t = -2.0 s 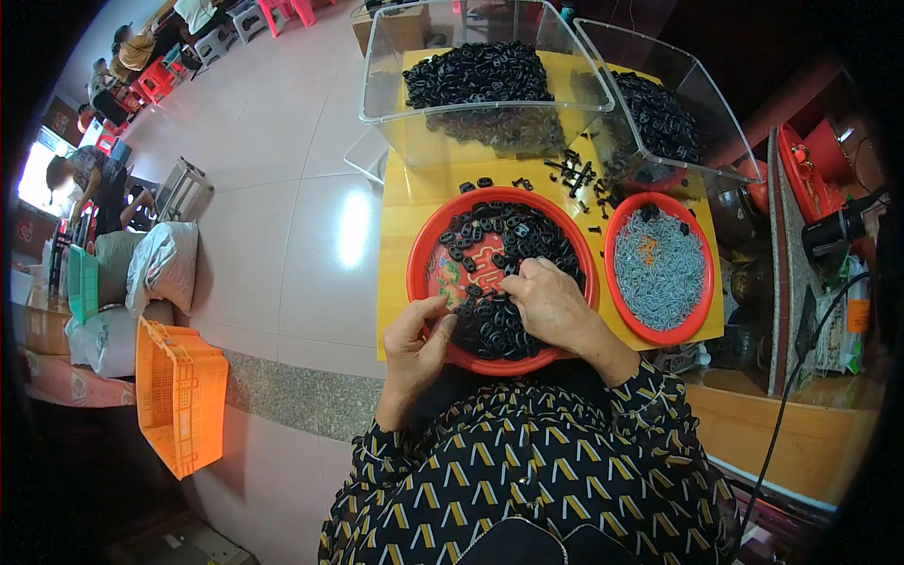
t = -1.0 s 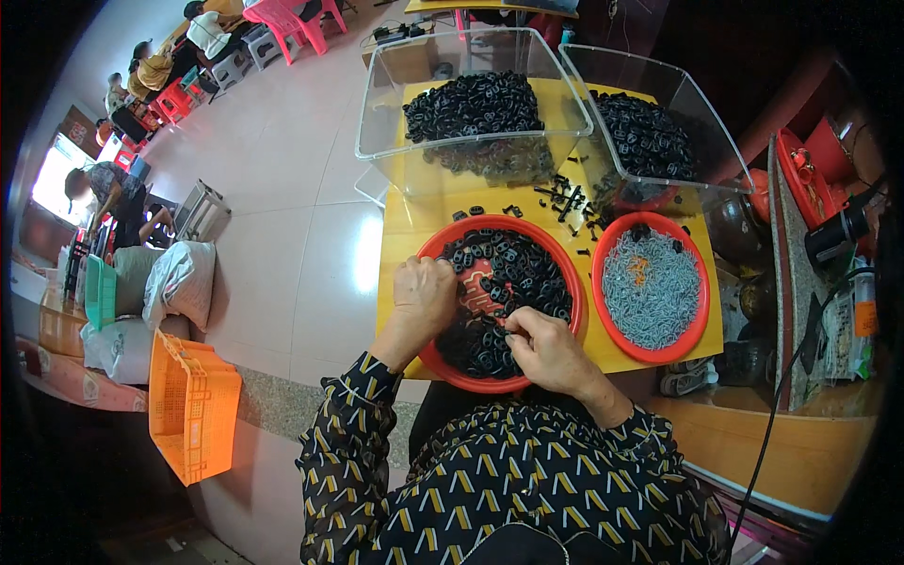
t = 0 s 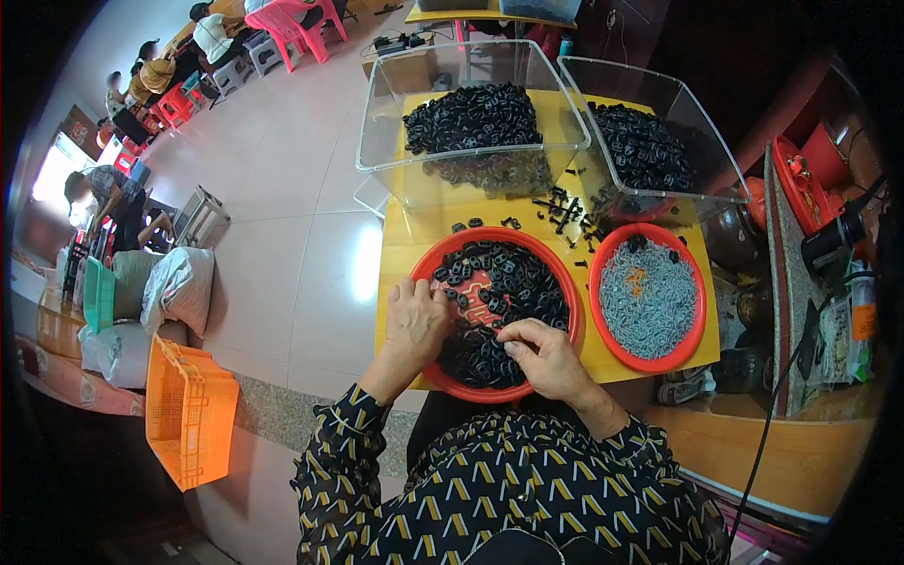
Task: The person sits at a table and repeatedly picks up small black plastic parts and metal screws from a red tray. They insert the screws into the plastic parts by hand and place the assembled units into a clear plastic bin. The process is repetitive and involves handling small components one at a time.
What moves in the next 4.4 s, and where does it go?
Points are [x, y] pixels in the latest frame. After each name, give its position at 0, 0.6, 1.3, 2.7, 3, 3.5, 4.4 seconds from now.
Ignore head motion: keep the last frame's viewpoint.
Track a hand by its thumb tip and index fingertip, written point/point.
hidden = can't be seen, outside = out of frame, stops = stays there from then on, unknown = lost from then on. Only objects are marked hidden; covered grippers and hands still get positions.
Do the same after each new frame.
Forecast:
black oval plastic housing: [449, 298] [445, 302] [440, 308] [464, 336] [473, 341] [477, 344] [461, 325]
left hand: [445, 315]/[436, 298] [442, 318]/[434, 302] [434, 310]/[435, 301] [457, 333]/[463, 333] [467, 340]/[473, 342] [472, 344]/[478, 346] [456, 328]/[456, 322]
right hand: [509, 346]/[506, 339] [504, 353]/[500, 341] [500, 342]/[497, 340] [486, 341]/[483, 334] [488, 351]/[488, 339] [487, 351]/[491, 343] [502, 342]/[502, 333]

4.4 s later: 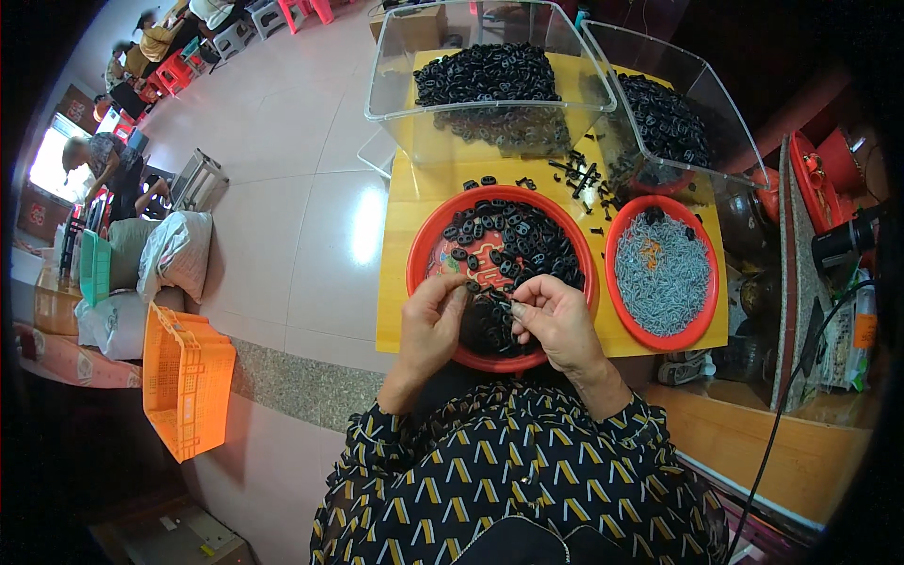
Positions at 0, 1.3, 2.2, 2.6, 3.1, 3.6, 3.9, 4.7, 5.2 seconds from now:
black oval plastic housing: [472, 288] [501, 309] [494, 306] [491, 311] [493, 315] [498, 321] [500, 323] [508, 325] [501, 314]
small black plastic plunger: [507, 298] [510, 309] [508, 304] [509, 311] [507, 313] [505, 317] [508, 321] hidden hidden
left hand: [465, 291]/[466, 284] [497, 318]/[498, 309] [485, 309]/[487, 296] [488, 321]/[491, 296] [492, 325]/[494, 301] [498, 332]/[503, 309] [499, 332]/[504, 311] [509, 331]/[515, 310] [497, 325]/[498, 295]
right hand: [514, 308]/[514, 299] [518, 307]/[513, 304] [517, 306]/[513, 302] [514, 314]/[515, 312] [511, 318]/[511, 310] [508, 322]/[508, 317] [513, 321]/[512, 319] [518, 321]/[508, 311] [532, 301]/[517, 308]

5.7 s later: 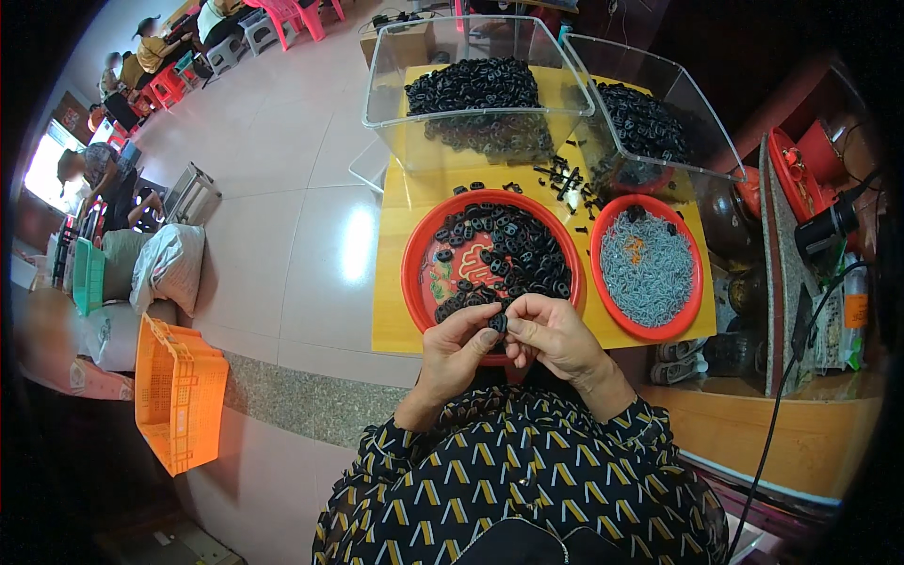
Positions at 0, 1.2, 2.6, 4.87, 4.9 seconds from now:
red tray of small metal parts: [646, 267] [646, 267] [646, 267] [649, 244] [649, 241]
large clear bin of black parts: [475, 96] [475, 96] [478, 99] [483, 119] [483, 119]
left hand: [494, 333]/[497, 307] [456, 313]/[451, 293] [467, 143]/[451, 146] [551, 261]/[597, 224] [572, 291]/[629, 262]
right hand: [513, 321]/[507, 325] [672, 134]/[664, 137] [624, 305]/[642, 278] [702, 261]/[703, 267] [703, 259]/[705, 264]

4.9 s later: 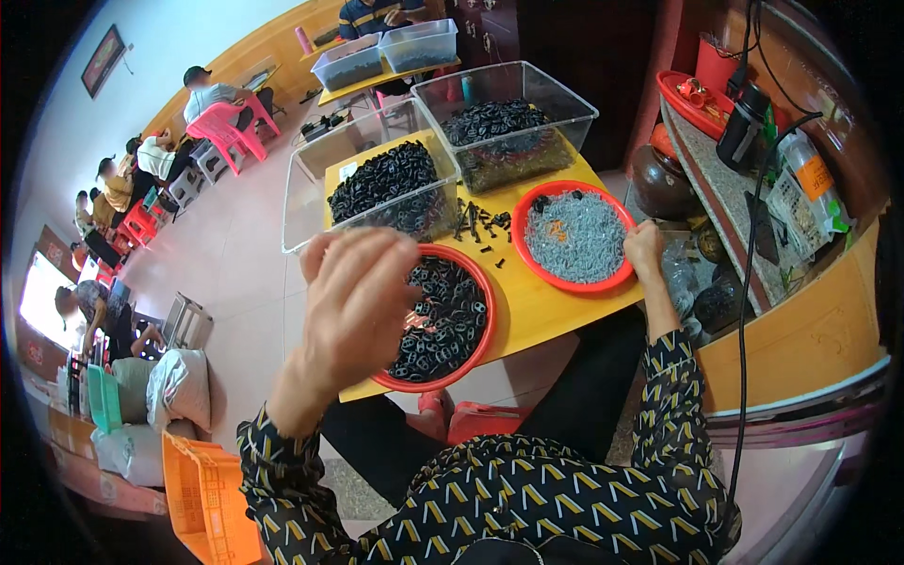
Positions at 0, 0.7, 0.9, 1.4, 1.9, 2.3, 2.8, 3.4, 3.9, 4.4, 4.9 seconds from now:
red tray of small metal parts: [575, 237] [562, 215] [583, 211] [619, 238] [604, 234] [576, 237] [580, 244] [580, 237] [580, 230] [577, 232] [535, 222]
left hand: [405, 289]/[413, 246] outside/[624, 551] outside/[613, 556] outside [486, 531]/[477, 500] [420, 461]/[421, 427] [434, 358]/[438, 325] [585, 355]/[585, 310] [483, 420]/[478, 365] [199, 477]/[148, 443] [406, 397]/[373, 362]
right hand: [631, 227]/[637, 232] [612, 219]/[614, 225] [634, 223]/[633, 225] [671, 253]/[664, 248] [654, 244]/[652, 245] [625, 229]/[630, 227] [637, 236]/[640, 237] [636, 236]/[639, 235] [635, 230]/[639, 230] [638, 231]/[639, 229] [488, 335]/[483, 315]

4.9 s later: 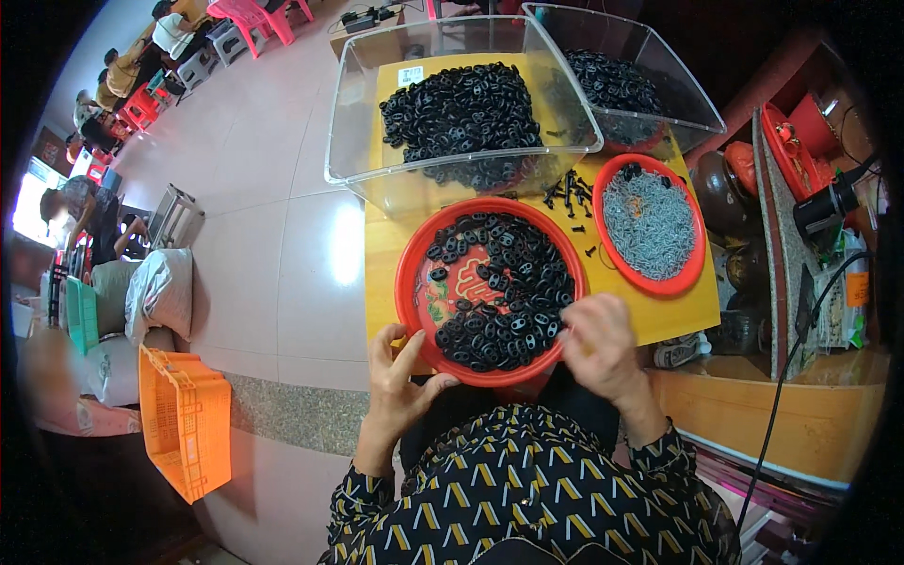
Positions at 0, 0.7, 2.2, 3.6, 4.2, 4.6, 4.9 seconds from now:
small black plastic plunger: hidden hidden [588, 195] [539, 232] [533, 250] [540, 272] hidden
left hand: [455, 379]/[424, 334] [469, 380]/[435, 336] [442, 352]/[427, 334] [441, 352]/[427, 334] [432, 305]/[438, 290] [445, 294]/[441, 288] [424, 297]/[426, 288]
right hand: [569, 335]/[574, 315] [530, 306]/[521, 299] [592, 199]/[591, 193] [549, 237]/[547, 233] [549, 258]/[541, 247] [550, 280]/[546, 267] [516, 281]/[507, 273]

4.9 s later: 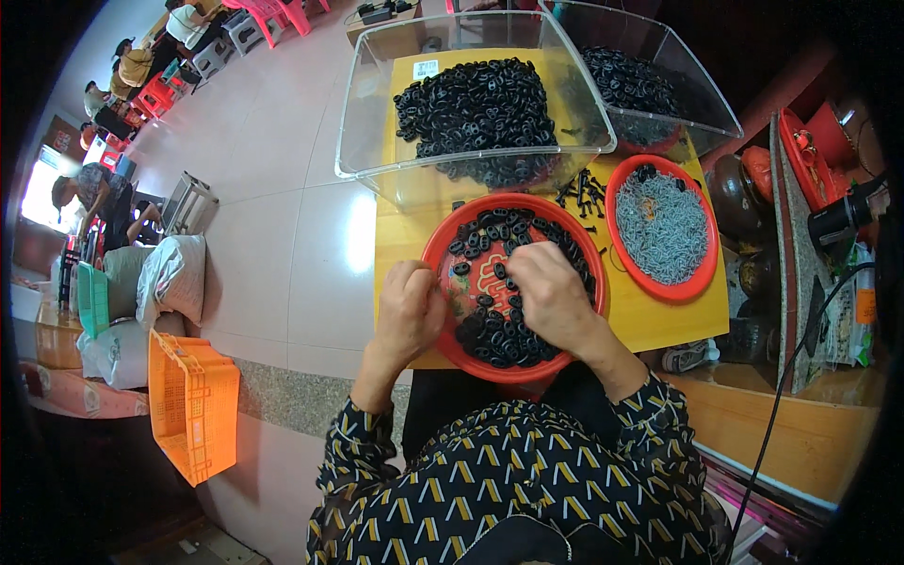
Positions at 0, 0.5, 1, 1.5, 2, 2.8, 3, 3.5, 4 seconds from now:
small black plastic plunger: hidden hidden hidden [513, 297] [508, 325] stops
black oval plastic housing: hidden hidden hidden [478, 314] [500, 326] [500, 322] [498, 323] [503, 326] [505, 328]
left hand: [433, 291]/[435, 282] [433, 298]/[433, 295] [437, 302]/[436, 294] [473, 313]/[475, 309] [503, 326]/[505, 321] [487, 326]/[487, 316] [487, 328]/[485, 316] [495, 331]/[491, 317] [499, 332]/[495, 321]
right hand: [526, 280]/[516, 271] [484, 282]/[482, 276] [474, 264]/[467, 254] [522, 300]/[516, 294] [523, 330]/[518, 318] [520, 331]/[520, 325] [516, 332]/[516, 328] stops

